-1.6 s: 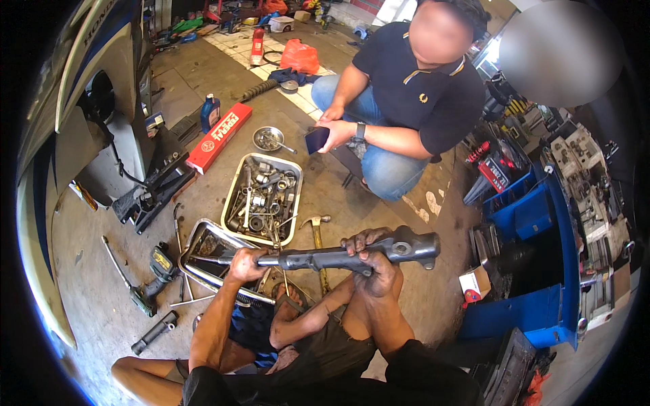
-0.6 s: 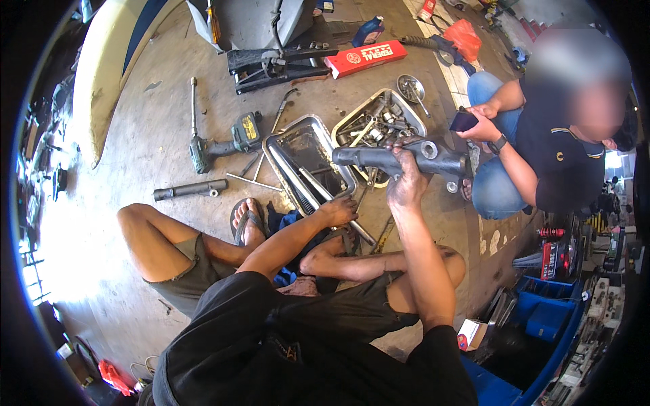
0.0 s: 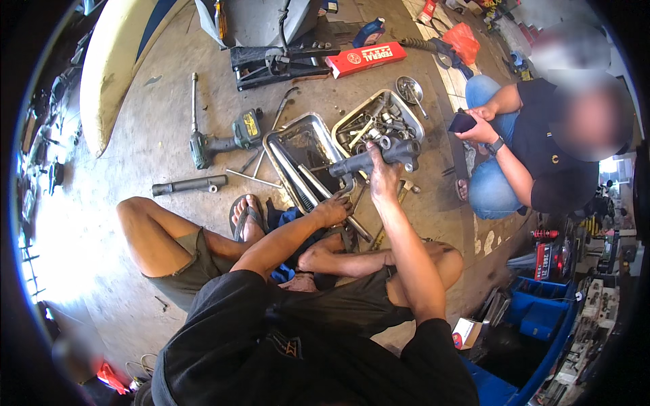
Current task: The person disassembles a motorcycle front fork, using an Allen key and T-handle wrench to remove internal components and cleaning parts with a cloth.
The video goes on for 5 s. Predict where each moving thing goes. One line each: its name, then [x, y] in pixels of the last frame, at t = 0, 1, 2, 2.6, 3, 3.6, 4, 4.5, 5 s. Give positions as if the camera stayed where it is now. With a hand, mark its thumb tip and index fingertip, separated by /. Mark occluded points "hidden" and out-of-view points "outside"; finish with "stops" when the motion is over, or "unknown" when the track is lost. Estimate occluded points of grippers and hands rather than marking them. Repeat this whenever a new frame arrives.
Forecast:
dark grey outer fork leg with mounting lugs: [374, 158] [334, 161] [326, 180] stops
chrome inner fork tube: [334, 202] [326, 194] [332, 195] [374, 217] [388, 217] [394, 209] [389, 199] [390, 201] [392, 191]
thin dark damper rod: hidden hidden hidden [302, 163] [301, 154] [297, 136] [299, 146] [285, 150] [285, 150]
left hand: [343, 221]/[352, 210] [316, 215]/[323, 203] [315, 193]/[311, 182] [306, 150]/[308, 156] [315, 141]/[306, 149] [310, 137]/[295, 143] [329, 150]/[314, 152] [350, 137]/[358, 140] [353, 108]/[347, 119]
right hand: [372, 145]/[383, 138] [365, 167]/[355, 168] [333, 197]/[339, 191] [366, 222]/[373, 218] [381, 223]/[383, 216] [391, 204]/[387, 212] [388, 194]/[373, 209] [388, 188]/[366, 202] [396, 197]/[373, 207]

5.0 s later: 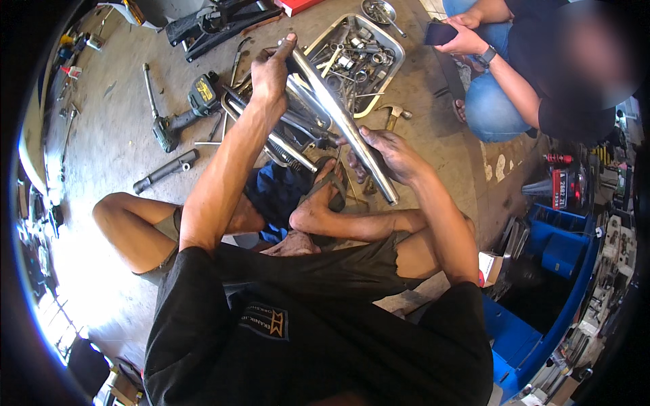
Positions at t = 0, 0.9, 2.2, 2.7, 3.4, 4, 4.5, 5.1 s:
chrome inner fork tube: [343, 119] [333, 124] [305, 110] [292, 102] stops
chrome inner fork tube: [276, 139] [276, 139] [276, 139] [264, 134] [309, 84] [351, 80] [362, 81] [359, 86]
left hand: [292, 37]/[292, 51] [305, 131]/[300, 129] [308, 159]/[284, 170] [309, 158]/[284, 163] [301, 118]/[304, 104] [357, 101]/[352, 96] [354, 90]/[357, 92] [258, 194]/[254, 177]
right hand: [366, 126]/[343, 144] [360, 138]/[366, 170] [328, 124]/[339, 116] [267, 142]/[281, 136] [327, 134]/[341, 103] [358, 138]/[375, 107] [361, 134]/[378, 107] [358, 132]/[372, 107]

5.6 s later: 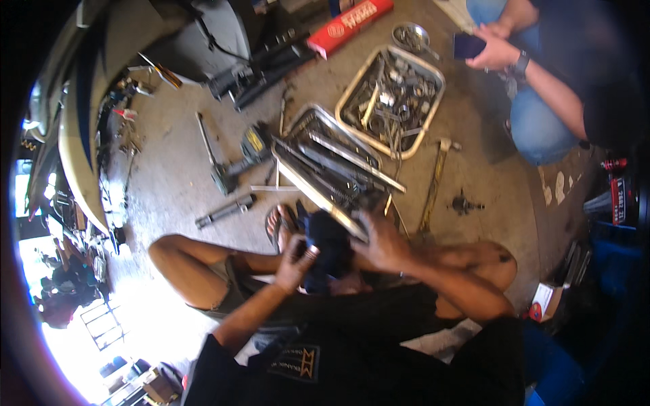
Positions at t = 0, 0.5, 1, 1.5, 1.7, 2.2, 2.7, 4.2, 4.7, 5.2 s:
chrome inner fork tube: [327, 205] [319, 226] [310, 222] [326, 184] [334, 160] [358, 154] [369, 155] [361, 157] [356, 161] [348, 160]
dark blue cloth: [327, 250] [314, 224] [310, 224] [316, 221] [325, 240] [328, 259] stops
left hand: [315, 247]/[311, 243] [283, 199]/[271, 203] [309, 215]/[279, 214] [301, 226]/[289, 217] [333, 241]/[323, 229] [375, 162]/[341, 143] [372, 146]/[349, 143] [361, 169]/[359, 145] [350, 167]/[358, 144] [328, 147]/[351, 135]
right hand: [351, 241]/[357, 214] [338, 255]/[337, 225] [337, 260]/[333, 228] [349, 226]/[357, 198] [358, 214]/[373, 179] [380, 214]/[392, 180] [382, 209]/[396, 175] [379, 211]/[394, 183] [380, 213]/[391, 185] [386, 209]/[394, 190]

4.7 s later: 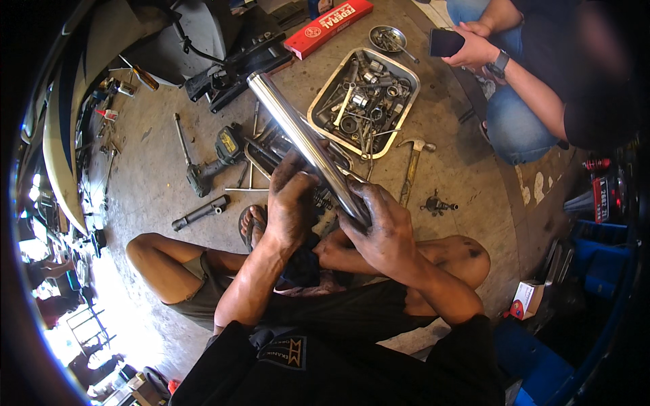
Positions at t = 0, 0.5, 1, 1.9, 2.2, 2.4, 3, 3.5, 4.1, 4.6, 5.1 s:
chrome inner fork tube: [321, 162] [313, 161] [312, 160] [303, 173] [308, 178] [310, 180] [258, 198] [174, 237] [166, 238] [189, 230] [202, 229]
dark blue cloth: [302, 264] [302, 264] [302, 264] [302, 264] [302, 264] [302, 264] [302, 264] [286, 249] [174, 285] [236, 304] [225, 282]
left hand: [312, 168]/[322, 145] [290, 148]/[316, 136] [278, 146]/[315, 128] [261, 148]/[297, 124] [267, 146]/[299, 126] [270, 143]/[297, 128] [212, 122]/[236, 139] [130, 185]/[149, 200] [126, 195]/[143, 202] [132, 183]/[151, 187] [154, 179]/[172, 187]
right hand: [344, 214]/[354, 186] [351, 210]/[357, 191] [355, 214]/[366, 187] [332, 228]/[329, 214] [344, 218]/[322, 223] [354, 210]/[321, 226] [311, 189]/[285, 174] [291, 243]/[283, 234] [171, 256]/[173, 225] [231, 287]/[224, 272] [204, 246]/[213, 243]

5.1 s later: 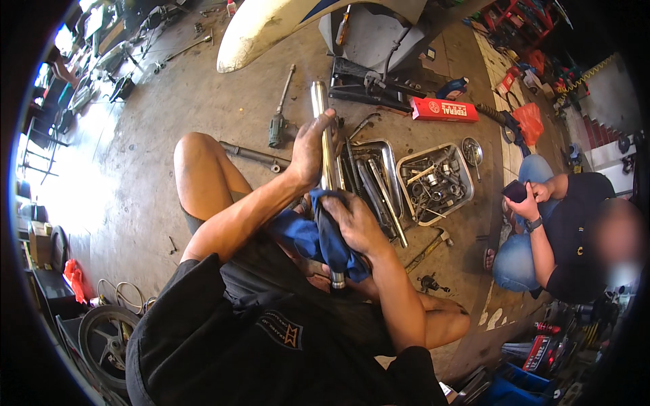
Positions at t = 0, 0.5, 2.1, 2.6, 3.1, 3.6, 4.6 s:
chrome inner fork tube: [328, 181] [317, 182] [346, 186] [350, 194] [364, 211] [363, 201] [369, 198]
dark blue cloth: [325, 235] [320, 250] [320, 256] stops
left hand: [329, 111]/[333, 131] [313, 110]/[317, 128] [358, 99]/[354, 123] [366, 106]/[363, 132] [384, 129]/[381, 150] [369, 127]/[367, 143] [364, 149]/[364, 159]
right hand: [325, 195]/[318, 197] [321, 212]/[311, 217] [364, 204]/[346, 173] [374, 245]/[350, 225] [381, 233]/[369, 206] [378, 228]/[379, 208] [362, 228]/[376, 225]

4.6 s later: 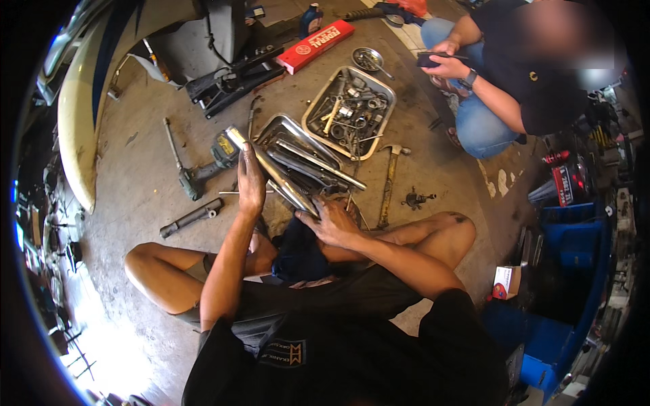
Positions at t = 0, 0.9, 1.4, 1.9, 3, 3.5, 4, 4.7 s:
chrome inner fork tube: [286, 186] [375, 177] [375, 184] [370, 188] stops
dark blue cloth: [301, 252] [307, 249] [299, 249] [293, 241] [278, 233] [271, 217] [256, 212] [277, 221]
dark grey outer fork leg: [192, 217] [192, 217] [192, 217] [192, 217] [192, 216] [198, 199] [186, 191] [197, 224]
left hand: [251, 148]/[262, 153] [297, 245]/[296, 232] [288, 226]/[285, 219] [282, 212]/[279, 209] [215, 210]/[213, 200] [218, 179]/[205, 154] [157, 165]/[165, 166] [141, 207]/[148, 205]
right hand: [303, 214]/[317, 199] [370, 181]/[378, 188] [375, 192]/[379, 192] [291, 224]/[296, 208] [288, 236]/[290, 216] [292, 196]/[279, 198] [265, 194]/[281, 177] [296, 193]/[288, 182]

